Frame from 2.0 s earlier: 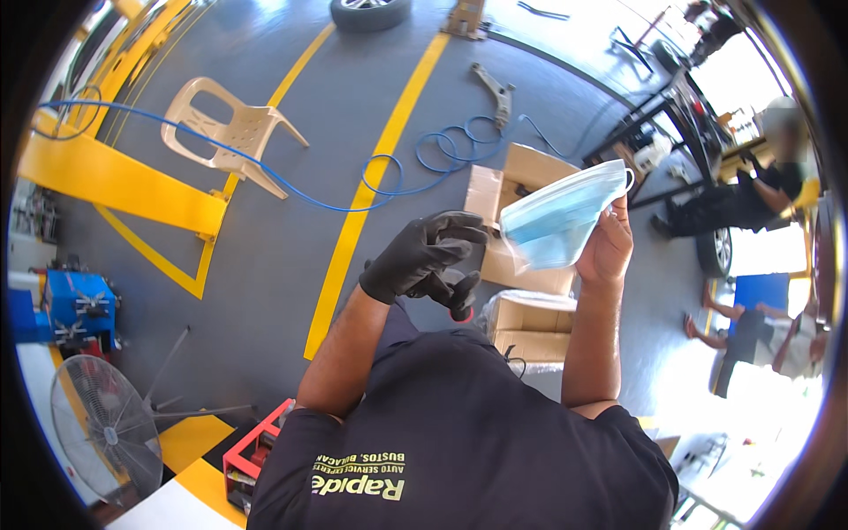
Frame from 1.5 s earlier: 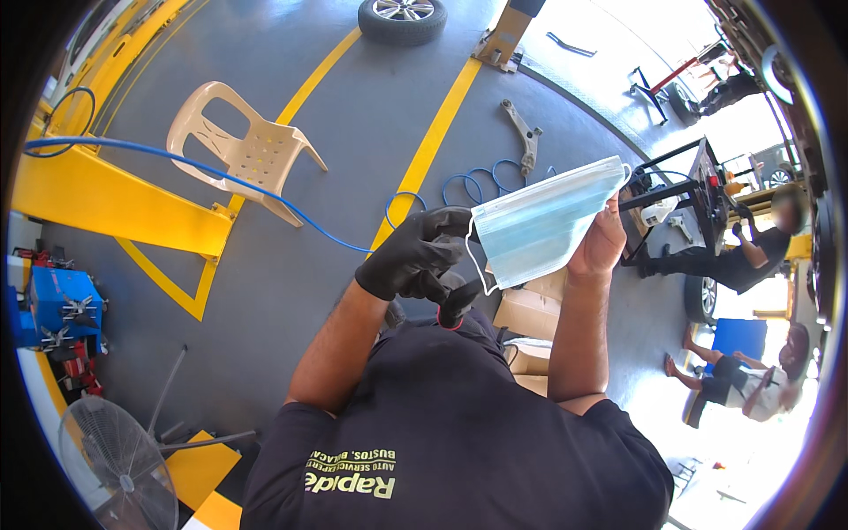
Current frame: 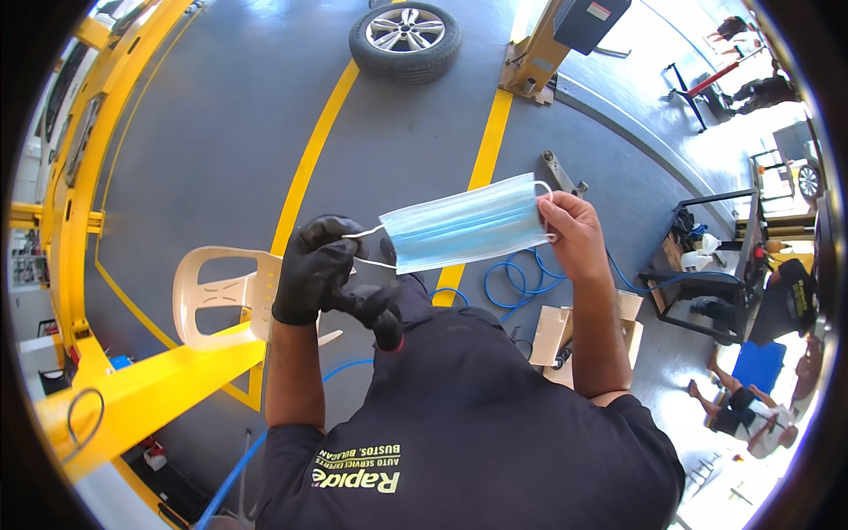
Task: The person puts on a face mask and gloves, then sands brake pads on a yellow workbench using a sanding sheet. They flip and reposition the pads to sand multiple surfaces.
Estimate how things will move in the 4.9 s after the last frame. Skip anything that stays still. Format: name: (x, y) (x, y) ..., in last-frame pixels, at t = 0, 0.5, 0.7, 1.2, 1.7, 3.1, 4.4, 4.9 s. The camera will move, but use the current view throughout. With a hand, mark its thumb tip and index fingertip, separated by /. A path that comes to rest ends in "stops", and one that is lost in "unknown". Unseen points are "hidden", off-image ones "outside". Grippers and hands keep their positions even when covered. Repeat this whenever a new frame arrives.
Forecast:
light blue surgical face mask: (465, 224) (340, 89) (301, 107) outside outside hidden hidden hidden
black work glove with red cuff trim: (371, 307) (334, 127) (342, 123) (243, 34) outside hidden outside outside
left hand: (343, 243)/(352, 231) (335, 96)/(339, 100) (343, 105)/(344, 110) (253, 15)/(250, 9) outside unknown
right hand: (544, 202)/(533, 203) (387, 93)/(371, 113) (319, 100)/(319, 106) outside outside unknown

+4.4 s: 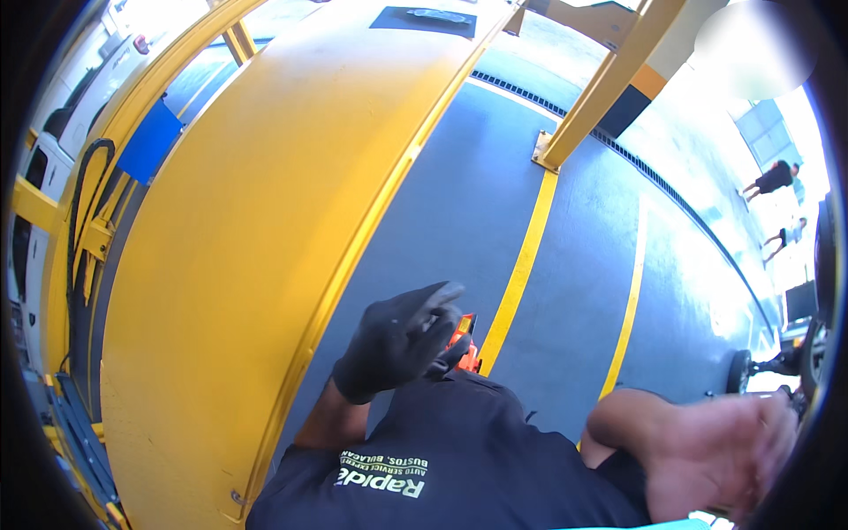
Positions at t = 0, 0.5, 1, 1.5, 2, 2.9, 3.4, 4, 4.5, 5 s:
black work glove with red cuff trim: (447, 354) (449, 124) (489, 55) (477, 33) (463, 44) (430, 51) (428, 70) (507, 181) (539, 189) (547, 116)
left hand: (433, 328)/(444, 297) (446, 120)/(438, 93) (457, 57)/(449, 38) (451, 28)/(433, 22) (429, 42)/(416, 28) (354, 6)/(335, 11) (365, 24)/(342, 31) (513, 181)/(493, 203) (524, 183)/(519, 187) (568, 131)/(565, 133)

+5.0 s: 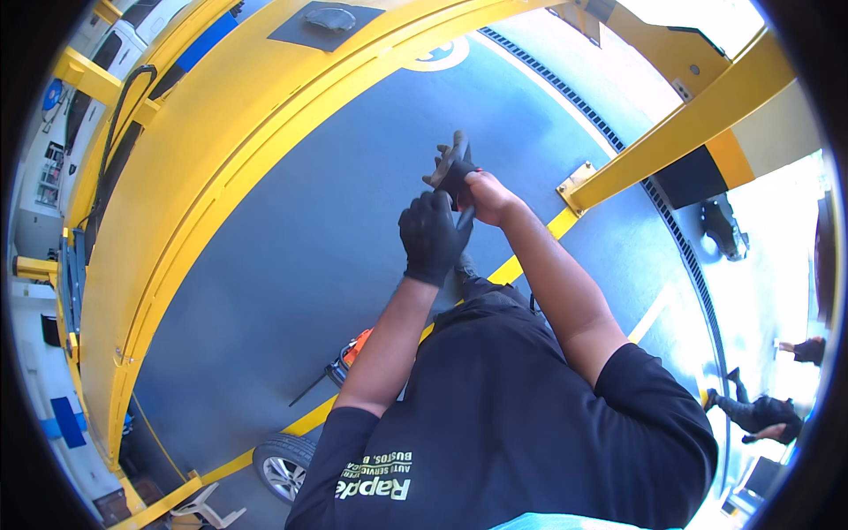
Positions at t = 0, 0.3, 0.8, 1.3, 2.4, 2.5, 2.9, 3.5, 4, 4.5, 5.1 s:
black work glove with red cuff trim: (454, 167) (507, 126) hidden hidden hidden hidden hidden hidden hidden hidden hidden
dark grey brake pad: (329, 17) (329, 17) (329, 17) (329, 17) (329, 17) (329, 17) (329, 17) (328, 13) (341, 15) (325, 11) (345, 15)
left hand: (460, 198)/(448, 200) (474, 169)/(470, 173) (501, 131)/(491, 135) (493, 122)/(489, 126) (474, 159)/(469, 158) (492, 155)/(488, 153) (501, 152)/(492, 150) (323, 44)/(296, 25) stops
right hand: (449, 180)/(434, 161) (497, 134)/(494, 120) (529, 62)/(503, 48) (549, 49)/(528, 32) (452, 192)/(454, 181) (455, 177)/(460, 165) (469, 104)/(469, 100) (327, 27)/(323, 12) (341, 36)/(327, 18) (330, 27)/(322, 15) (340, 32)/(334, 18)

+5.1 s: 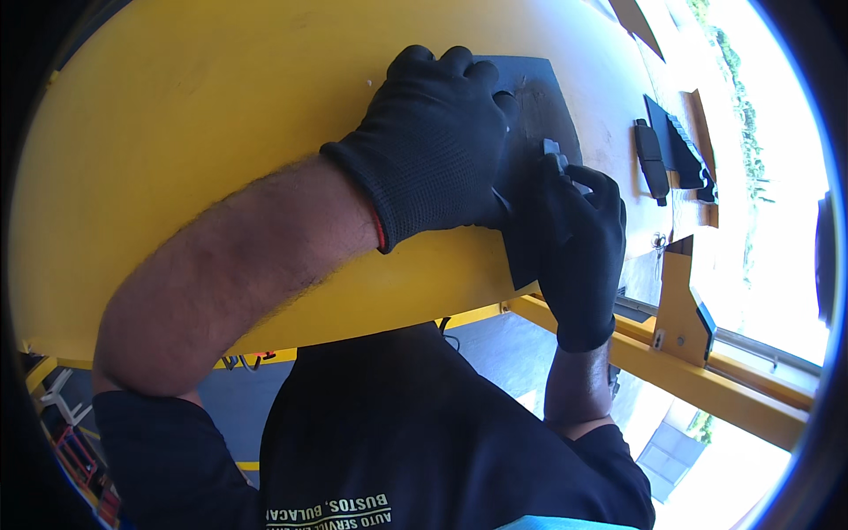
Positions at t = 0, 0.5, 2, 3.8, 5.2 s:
dark grey brake pad: (560, 178) (546, 119) (544, 115) (548, 144) (549, 160)
left hand: (484, 196)/(490, 93) (475, 189)/(489, 95) (476, 185)/(494, 83) (472, 185)/(496, 82) (500, 186)/(499, 81)
right hand: (527, 187)/(543, 153) (521, 156)/(536, 125) (527, 143)/(539, 118) (524, 152)/(531, 117) (526, 152)/(538, 120)

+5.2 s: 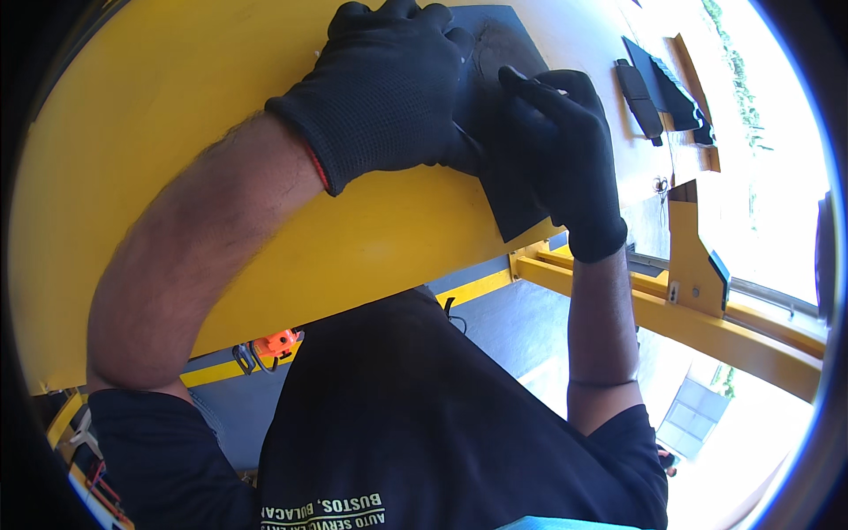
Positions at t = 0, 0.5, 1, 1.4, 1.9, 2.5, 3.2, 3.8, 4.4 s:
dark grey brake pad: (525, 106) (517, 67) (547, 100) (607, 127) (603, 128) (562, 131) (508, 82) (513, 84) (523, 125)
left hand: (473, 138)/(455, 32) (459, 136)/(452, 26) (456, 146)/(439, 27) (459, 154)/(437, 34) (461, 160)/(443, 41) (466, 157)/(445, 48) (463, 155)/(445, 54) (480, 145)/(462, 54) (486, 146)/(463, 42)
right hand: (499, 102)/(507, 67) (494, 78)/(501, 46) (539, 100)/(546, 66) (653, 127)/(596, 69) (649, 127)/(589, 63) (559, 119)/(560, 76) (498, 116)/(509, 74) (489, 101)/(511, 68) (508, 139)/(514, 104)

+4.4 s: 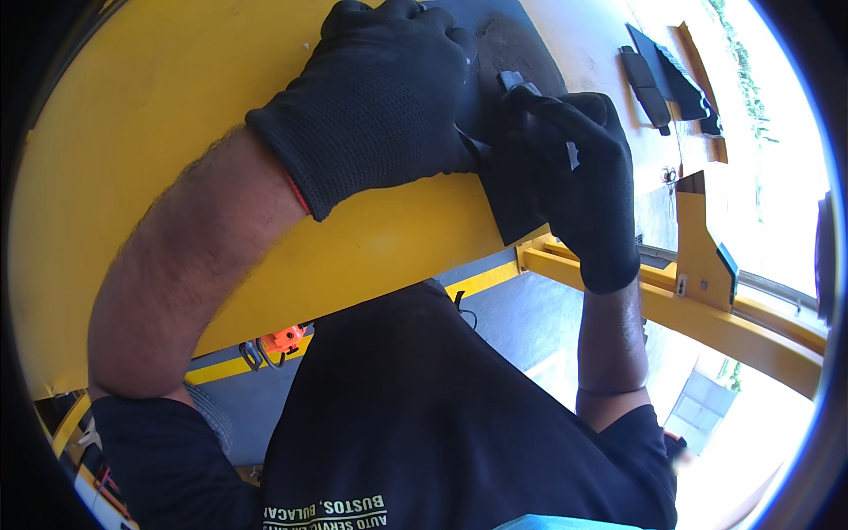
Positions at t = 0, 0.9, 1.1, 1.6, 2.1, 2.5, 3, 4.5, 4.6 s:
dark grey brake pad: (527, 113) (520, 91) (535, 76) (513, 75) (512, 75) (510, 90) (530, 90) (503, 51) (501, 55)
left hand: (487, 135)/(460, 27) (480, 135)/(456, 22) (472, 132)/(448, 22) (475, 133)/(441, 24) (469, 135)/(449, 23) (469, 132)/(449, 19) (494, 153)/(479, 33) (476, 139)/(467, 15) (454, 133)/(454, 15)
right hand: (512, 128)/(517, 91) (486, 96)/(497, 66) (502, 70)/(526, 43) (490, 92)/(499, 54) (487, 90)/(495, 60) (483, 106)/(495, 61) (493, 95)/(507, 61) (480, 82)/(484, 48) (479, 87)/(485, 47)

